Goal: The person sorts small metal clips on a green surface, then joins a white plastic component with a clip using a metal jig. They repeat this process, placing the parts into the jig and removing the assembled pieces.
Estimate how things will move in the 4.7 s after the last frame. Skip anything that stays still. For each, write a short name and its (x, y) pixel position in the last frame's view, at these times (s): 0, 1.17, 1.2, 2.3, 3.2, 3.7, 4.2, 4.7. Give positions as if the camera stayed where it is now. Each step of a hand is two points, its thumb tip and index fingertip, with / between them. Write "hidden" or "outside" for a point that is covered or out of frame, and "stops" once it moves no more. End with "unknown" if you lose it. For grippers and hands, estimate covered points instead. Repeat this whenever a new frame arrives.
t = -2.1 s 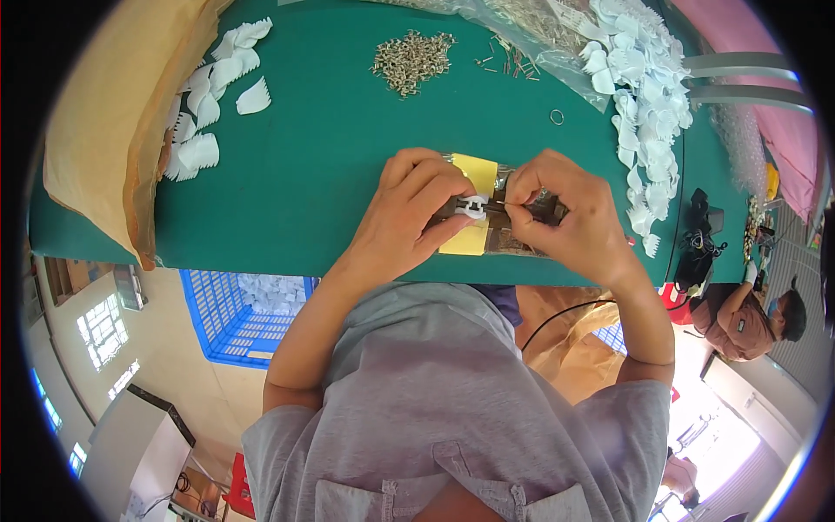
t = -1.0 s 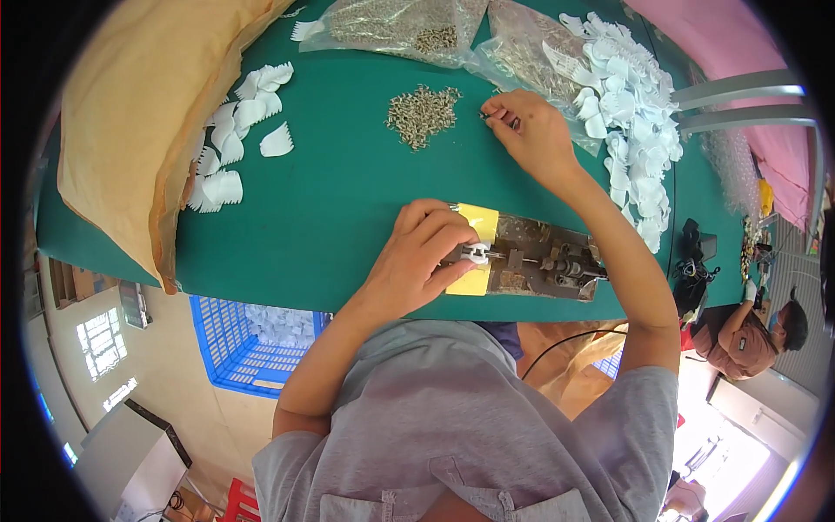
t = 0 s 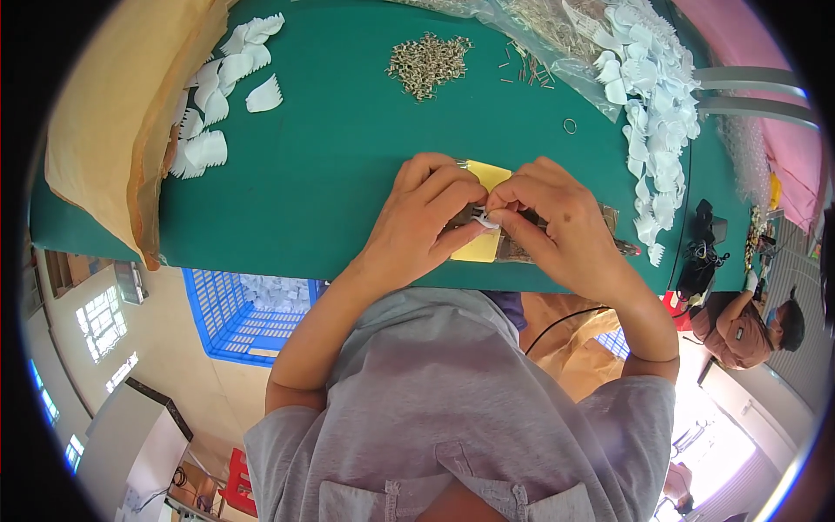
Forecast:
white plastic claw clip half: (264, 95) (264, 95) (264, 95) (264, 95) (264, 95) (264, 95) (333, 110) (391, 151)
left hand: (477, 232)/(479, 201) (477, 228)/(479, 200) (476, 227)/(477, 201) (490, 234)/(482, 212) (486, 239)/(478, 212) (245, 143)/(236, 111) (312, 129)/(316, 115) (457, 233)/(471, 224)
right hand: (502, 213)/(500, 209) (526, 167)/(528, 159) (540, 148)/(540, 141) (658, 212)/(646, 201) (668, 232)/(654, 222) (669, 235)/(653, 225) (605, 136)/(604, 126) (594, 94)/(607, 93)

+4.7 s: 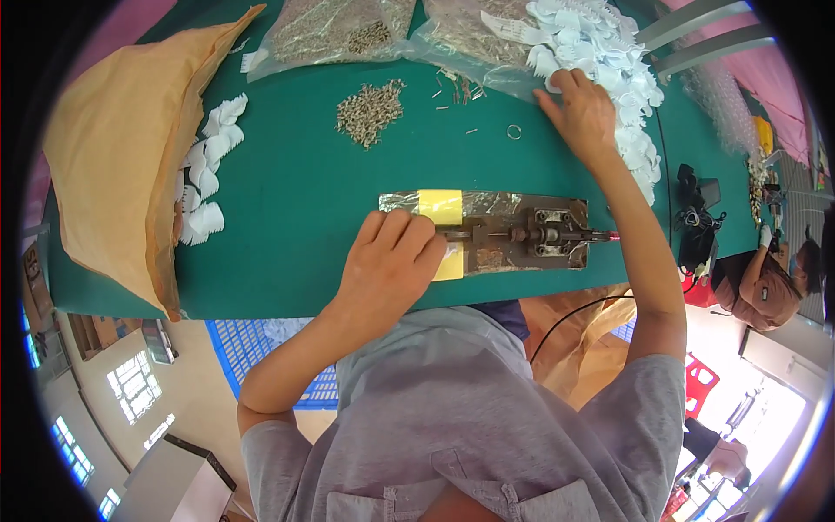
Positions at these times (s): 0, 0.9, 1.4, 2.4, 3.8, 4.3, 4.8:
white plastic claw clip half: (345, 197) (440, 243) stops
small metal spring: hidden hidden hidden hidden (438, 158) (448, 166) (445, 232)
left hand: (426, 257)/(435, 246) (438, 254)/(433, 197) (437, 249)/(433, 197) (446, 248)/(438, 201) (448, 249)/(441, 209) (447, 250)/(438, 207) (449, 247)/(435, 203)
right hand: (542, 94)/(555, 88) (456, 249)/(456, 233) (479, 198)/(479, 185) (472, 229)/(465, 210) (460, 152)/(458, 142) (450, 174)/(452, 167) (458, 234)/(457, 228)

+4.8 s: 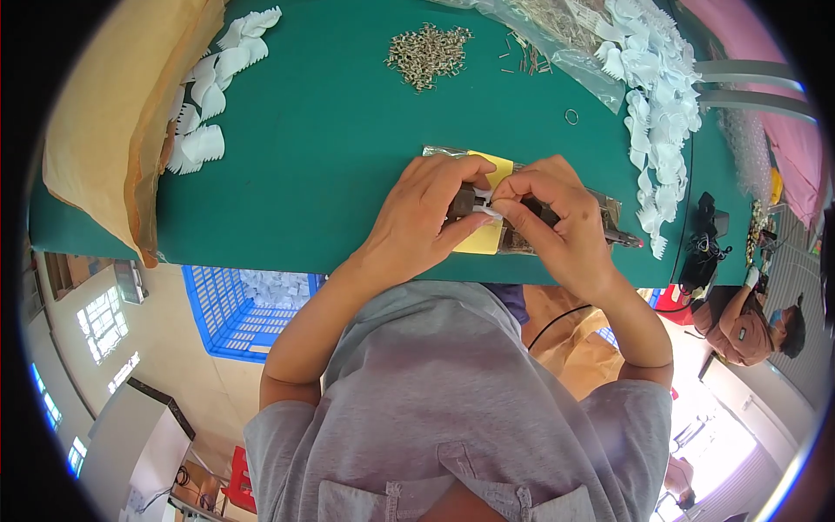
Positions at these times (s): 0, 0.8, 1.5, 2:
left hand: (487, 219)/(486, 169) (483, 220)/(483, 196) stops
right hand: (503, 208)/(504, 201) (542, 120)/(538, 116) (533, 128)/(527, 115) (646, 227)/(632, 219)

